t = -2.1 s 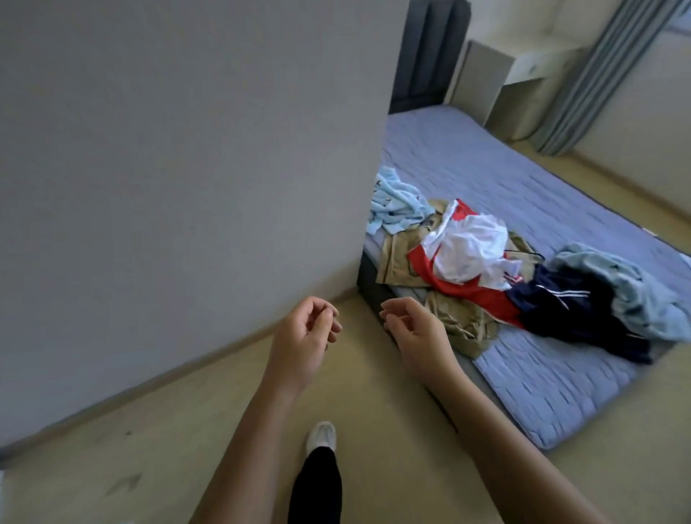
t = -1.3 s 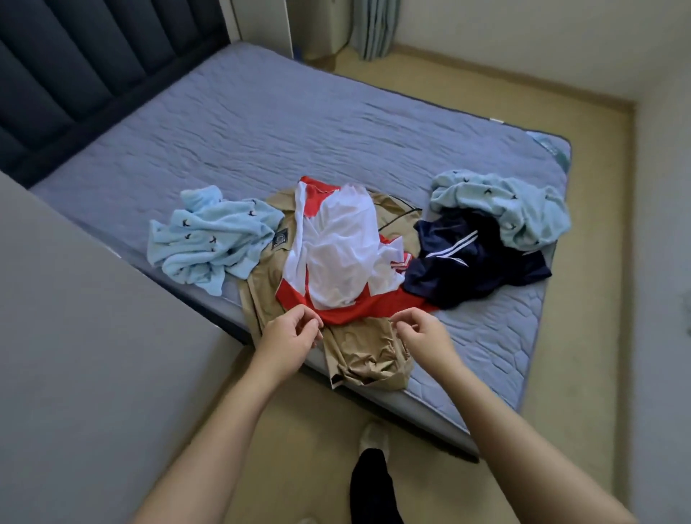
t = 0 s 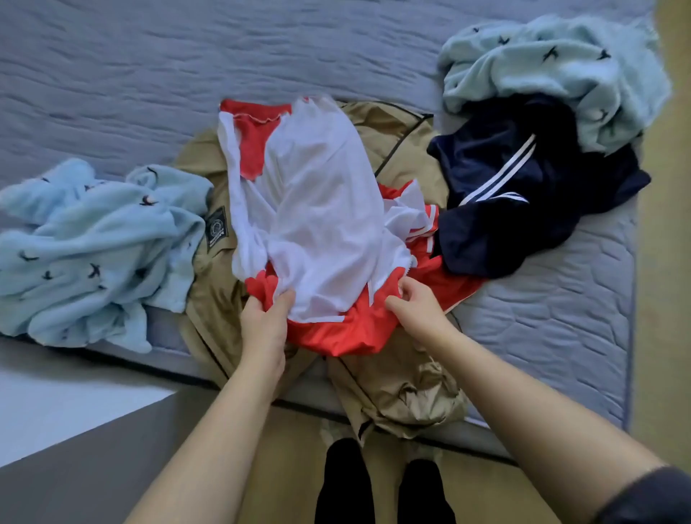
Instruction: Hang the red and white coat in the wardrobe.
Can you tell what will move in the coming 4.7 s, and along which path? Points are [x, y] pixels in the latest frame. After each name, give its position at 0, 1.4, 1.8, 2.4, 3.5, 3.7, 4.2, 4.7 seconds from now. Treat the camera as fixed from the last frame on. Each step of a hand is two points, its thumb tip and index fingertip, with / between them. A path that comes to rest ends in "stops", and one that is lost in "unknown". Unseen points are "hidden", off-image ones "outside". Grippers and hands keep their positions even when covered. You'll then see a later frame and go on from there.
red and white sports jacket: [322, 227] hidden hidden hidden [393, 233] [380, 235] [370, 240] [369, 246]

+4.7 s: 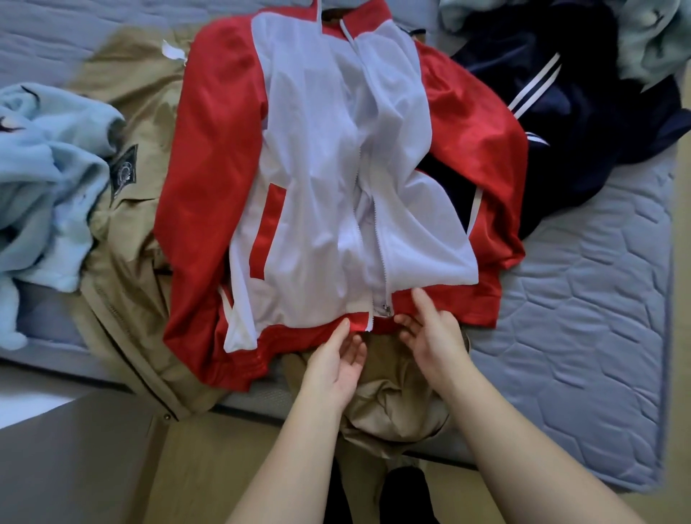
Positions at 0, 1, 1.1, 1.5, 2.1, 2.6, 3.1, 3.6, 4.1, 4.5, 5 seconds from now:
red and white sports jacket: [335, 194] [345, 204] [345, 202] [345, 206] [347, 204] [346, 207] [337, 197] [340, 192] [342, 178] [344, 200] [343, 210]
left hand: [355, 323]/[354, 323] [392, 324]/[392, 349] [390, 322]/[393, 357] [388, 324]/[391, 334] [393, 332]/[380, 349] [385, 359]/[349, 396] [345, 363]/[316, 386] [340, 334]/[335, 348] [371, 260]/[355, 276] [357, 306]/[340, 318] [367, 296]/[354, 308]
right hand: [410, 290]/[404, 297] [408, 353]/[403, 338] [405, 354]/[401, 338] [400, 356]/[399, 340] [405, 345]/[408, 342] [401, 346]/[392, 362] [391, 281]/[385, 294] [397, 207]/[391, 215] [397, 188]/[389, 196] [400, 187]/[393, 198] [395, 206]/[387, 215]

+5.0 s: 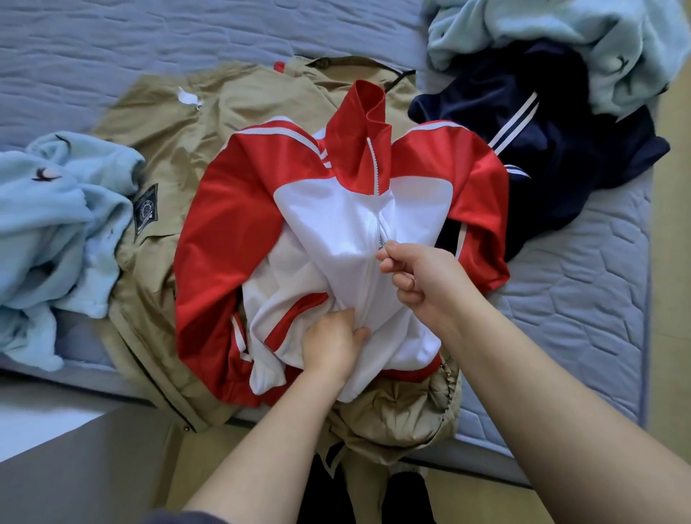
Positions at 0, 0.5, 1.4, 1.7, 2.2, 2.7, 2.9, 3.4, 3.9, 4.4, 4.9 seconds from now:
red and white sports jacket: [340, 248] [340, 250] [361, 251] [368, 259] [314, 372] hidden hidden hidden hidden hidden hidden
left hand: [364, 320]/[353, 331] [363, 321]/[352, 325] [390, 184]/[371, 200] [355, 200]/[367, 187] unknown
right hand: [384, 247]/[377, 257] [390, 249]/[382, 259] [397, 253]/[386, 267] [412, 274]/[404, 287] [322, 190]/[375, 257] unknown

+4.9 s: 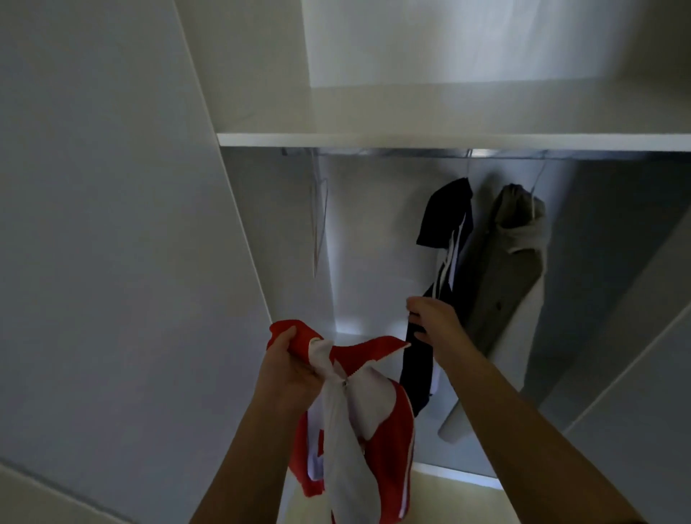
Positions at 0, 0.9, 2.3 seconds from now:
red and white sports jacket: [351, 421] [319, 325] [320, 379]
white wire hanger: [318, 216] [315, 212] [398, 264]
left hand: [306, 328]/[319, 330] [279, 259]/[285, 264] [302, 280]/[311, 286]
right hand: [408, 303]/[404, 307] [314, 236]/[313, 237] [397, 298]/[403, 307]

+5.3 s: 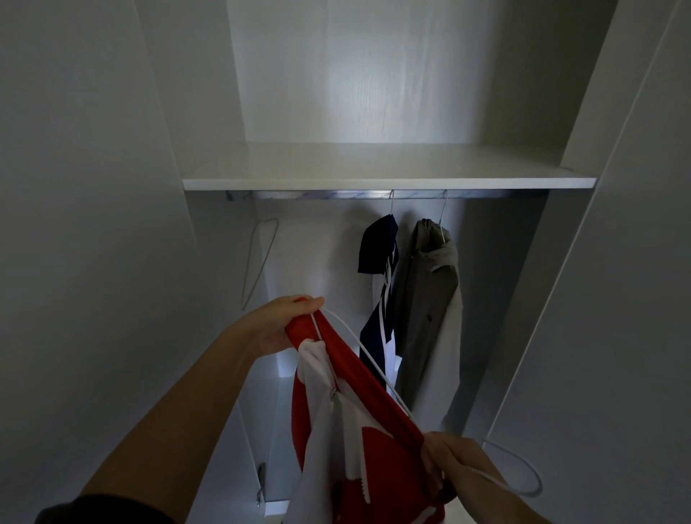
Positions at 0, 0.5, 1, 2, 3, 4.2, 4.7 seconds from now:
red and white sports jacket: hidden [349, 437] [353, 465] [403, 442] [401, 433] [343, 296] [346, 287]
white wire hanger: hidden [408, 431] [418, 450] [423, 354] [407, 332] [342, 227] [345, 223]

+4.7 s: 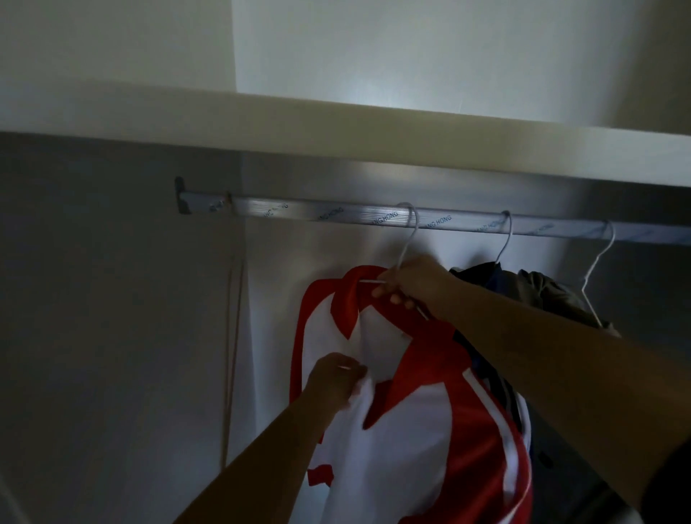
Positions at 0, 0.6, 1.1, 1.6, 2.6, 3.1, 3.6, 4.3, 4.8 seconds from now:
red and white sports jacket: [405, 405] [423, 411] [408, 416] [381, 421] [410, 402] [414, 386] [419, 401] [412, 415] [400, 414]
left hand: [368, 369]/[361, 368] [399, 382]/[399, 392] [364, 382]/[370, 401] [342, 389]/[330, 391] [364, 399]/[354, 404] [371, 278]/[367, 290] [362, 305]/[348, 293] [346, 344]/[338, 359] [379, 305]/[376, 301]
right hand: [385, 281]/[380, 289] [395, 275]/[389, 283] [383, 384]/[367, 373] [347, 368]/[344, 368] [425, 293]/[432, 283] [444, 267]/[446, 283] [420, 267]/[423, 294] [439, 334]/[449, 324] [463, 372]/[463, 376]

